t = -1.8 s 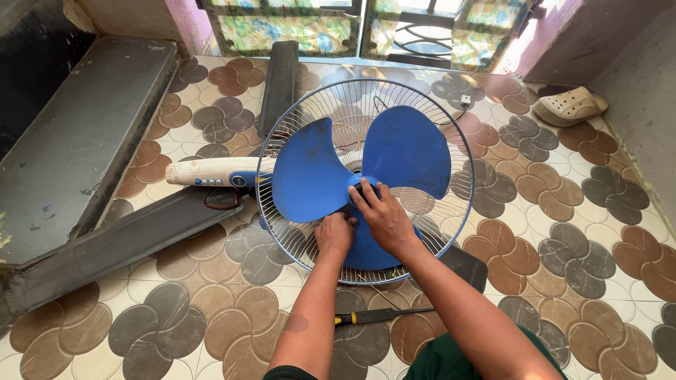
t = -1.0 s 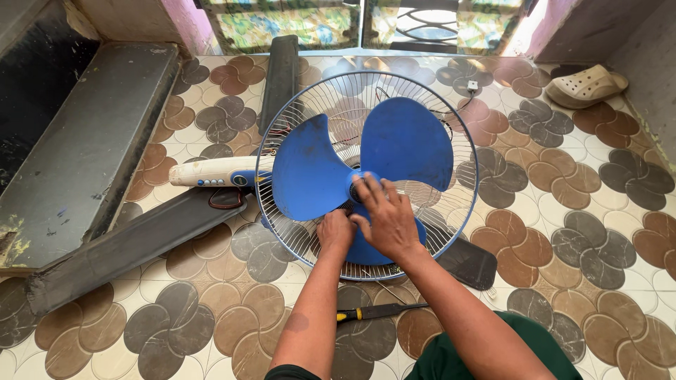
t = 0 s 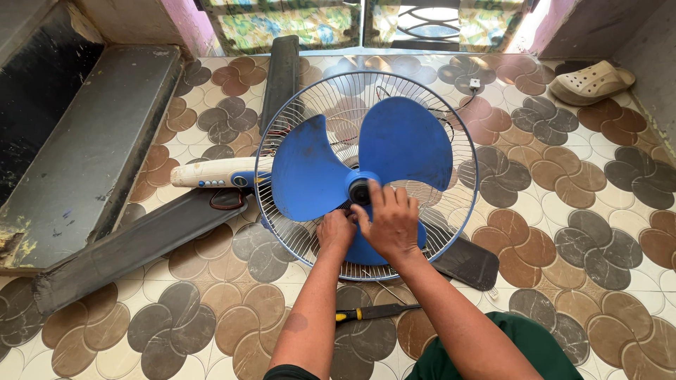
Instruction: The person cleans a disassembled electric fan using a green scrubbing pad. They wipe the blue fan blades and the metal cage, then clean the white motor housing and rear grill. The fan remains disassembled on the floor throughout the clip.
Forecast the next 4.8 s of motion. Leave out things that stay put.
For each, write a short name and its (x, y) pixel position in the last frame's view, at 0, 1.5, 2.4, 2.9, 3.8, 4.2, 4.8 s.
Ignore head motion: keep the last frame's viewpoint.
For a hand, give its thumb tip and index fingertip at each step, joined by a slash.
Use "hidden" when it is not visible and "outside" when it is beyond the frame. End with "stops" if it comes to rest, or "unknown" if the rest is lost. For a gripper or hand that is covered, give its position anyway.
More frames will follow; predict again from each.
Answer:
round black blade cap: (360, 192) (348, 293) stops
left hand: (354, 216)/(349, 215) (366, 193)/(354, 190) (337, 321)/(331, 304) (341, 319)/(340, 310) (342, 286)/(330, 259) (350, 302)/(346, 271) (351, 303)/(349, 273)
right hand: (355, 209)/(372, 180) (377, 279)/(374, 267) (433, 294)/(432, 292) (393, 323)/(390, 310) (431, 284)/(441, 279) (424, 242)/(427, 241) (405, 257)/(407, 243)

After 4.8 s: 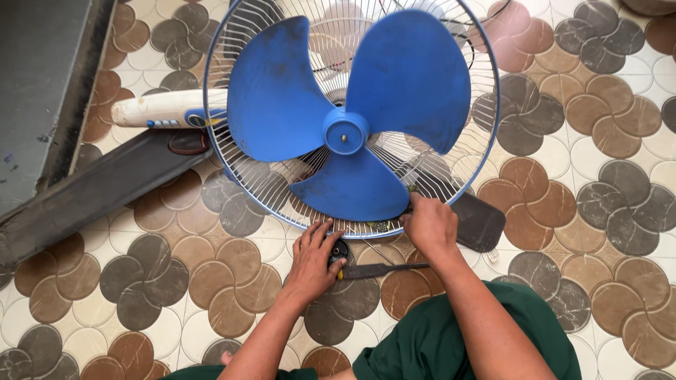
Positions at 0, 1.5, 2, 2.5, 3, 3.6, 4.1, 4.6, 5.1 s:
blue-bladed fan with wire cage and white stem: (344, 132) (352, 126) (363, 131) (371, 132) (368, 130) (376, 127) stops
green scrubbing cloth: (399, 216) (366, 173) (335, 200) (367, 161) (362, 200) (404, 151) (380, 123) (361, 125) (378, 116)
left hand: (342, 264)/(340, 232) (309, 209)/(296, 192) (297, 209)/(312, 193) (303, 210)/(316, 195) (294, 214)/(308, 194) (312, 205)/(313, 192) (306, 198)/(316, 192) stops
right hand: (405, 218)/(408, 201) (382, 200)/(369, 179) (345, 222)/(331, 199) (331, 198)/(343, 167) (372, 229)/(343, 218) (417, 176)/(399, 168) (382, 156)/(375, 146) (376, 147)/(360, 131) (383, 150)/(375, 137)

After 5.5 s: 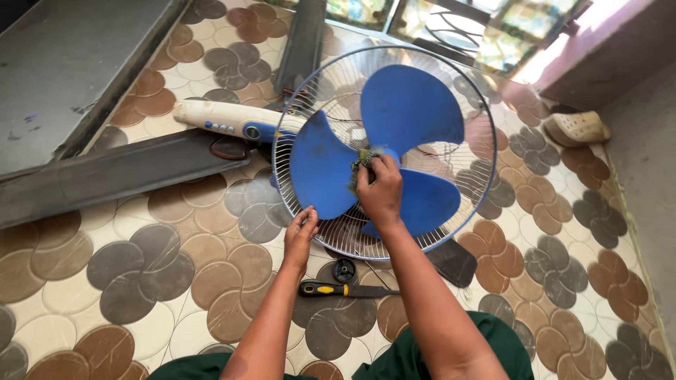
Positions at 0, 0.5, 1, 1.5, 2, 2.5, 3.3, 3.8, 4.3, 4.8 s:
green scrubbing cloth: (362, 167) (341, 185) (302, 159) (295, 166) (338, 159) (456, 121) (433, 78) (444, 75) (446, 78) (388, 144)
left hand: (313, 210)/(314, 206) (300, 209)/(288, 199) (301, 207)/(295, 198) (294, 206)/(300, 196) (298, 207)/(306, 203) (308, 212)/(310, 207) (313, 210)/(313, 204) stops
right hand: (362, 168)/(362, 161) (319, 226)/(330, 188) (302, 183)/(296, 147) (303, 203)/(291, 166) (312, 193)/(337, 167) (419, 137)/(454, 116) (391, 101)/(429, 75) (409, 101)/(436, 73) (404, 96)/(439, 76) (378, 186)/(385, 155)

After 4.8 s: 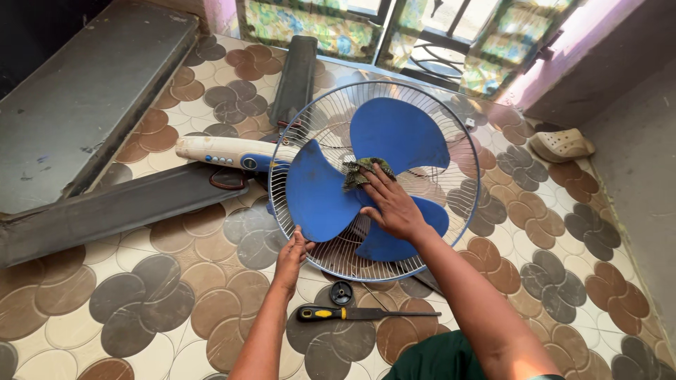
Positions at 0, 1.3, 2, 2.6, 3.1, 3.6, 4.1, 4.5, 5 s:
green scrubbing cloth: (367, 171) (445, 147) (403, 108) (352, 140) (336, 168) (334, 172) (292, 143) (283, 181) (306, 228)
left hand: (298, 234)/(300, 230) (298, 236)/(299, 231) (299, 236)/(301, 233) (297, 235)/(300, 231) (296, 235)/(300, 229) (300, 237)/(304, 231) (302, 237)/(304, 232) (306, 238)/(296, 235) (297, 238)/(284, 220)
right hand: (359, 210)/(365, 181) (441, 151)/(446, 143) (399, 120)/(408, 97) (354, 162)/(347, 162) (338, 178)/(332, 172) (334, 199)/(338, 172) (301, 149)/(296, 140) (290, 214)/(291, 203) (309, 258)/(304, 245)

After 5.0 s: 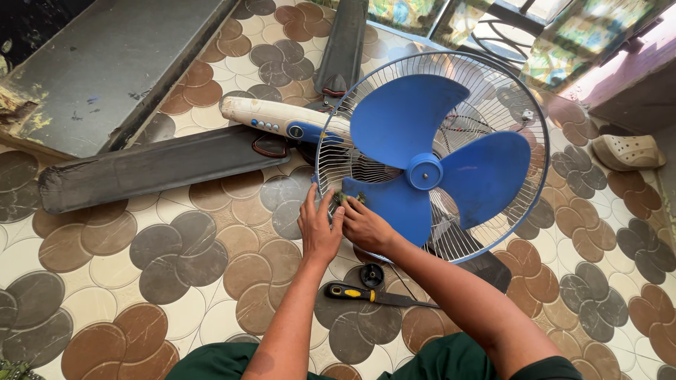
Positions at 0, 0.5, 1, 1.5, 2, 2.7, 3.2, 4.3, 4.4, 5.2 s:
blue-bladed fan with wire cage and white stem: (425, 172) (424, 166) (421, 165) (422, 167) (421, 172) (416, 163) (419, 160) (417, 159) (418, 159) (411, 157)
green scrubbing cloth: (349, 199) (447, 194) (449, 205) (433, 243) (477, 196) (464, 123) (472, 169) (463, 155) (477, 169) (430, 190)
left hand: (341, 208)/(330, 188) (369, 231)/(357, 209) (372, 231)/(356, 211) (374, 230)/(356, 211) (371, 228)/(358, 202) (420, 183)/(421, 144) (428, 174)/(402, 144) (417, 175)/(389, 155) (418, 174)/(389, 153) (406, 176)/(384, 153)
right hand: (348, 230)/(343, 216) (449, 204)/(442, 196) (446, 210)/(448, 203) (420, 240)/(438, 239) (468, 212)/(480, 198) (465, 138)/(460, 133) (492, 160)/(488, 164) (474, 165)/(482, 160) (487, 173)/(498, 165) (447, 192)/(446, 182)

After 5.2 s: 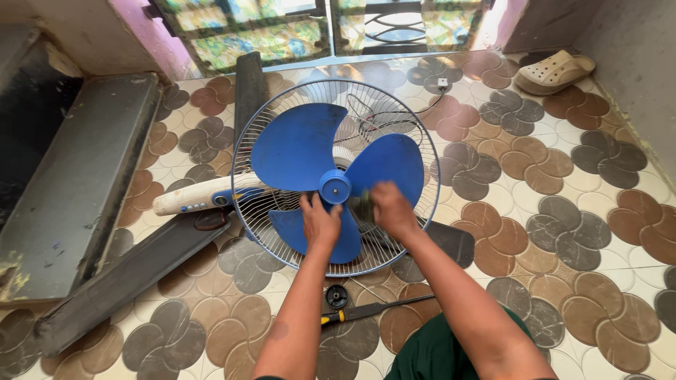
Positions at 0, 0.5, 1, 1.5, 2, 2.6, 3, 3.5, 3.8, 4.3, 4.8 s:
blue-bladed fan with wire cage and white stem: (335, 187) (340, 187) (340, 187) (342, 190) (381, 166) (397, 153) (392, 158) (401, 154) (411, 146) (417, 155) (400, 152)
green scrubbing cloth: (364, 208) (400, 249) (399, 253) (441, 241) (447, 233) (408, 218) hidden hidden hidden hidden hidden
dark three-blade ceiling fan: (251, 206) (251, 206) (251, 206) (251, 206) (251, 206) (251, 206) (256, 189) (240, 181) (236, 172) (254, 179) (254, 179)
left hand: (341, 205)/(314, 192) (197, 248)/(165, 234) (281, 263)/(277, 250) (262, 228)/(260, 226) (303, 175)/(295, 181) (334, 131)/(327, 135) (325, 227)/(318, 230) (303, 225)/(298, 232) (299, 220)/(291, 226) (260, 62)/(231, 65) (241, 102)/(213, 62)
right hand: (380, 203)/(375, 195) (413, 248)/(408, 240) (387, 254)/(395, 244) (434, 211)/(440, 213) (447, 212)/(446, 214) (389, 222)/(402, 201) (368, 232)/(383, 222) (391, 225)/(411, 236) (403, 215)/(425, 227) (402, 243)/(426, 239) (396, 250)/(406, 250)

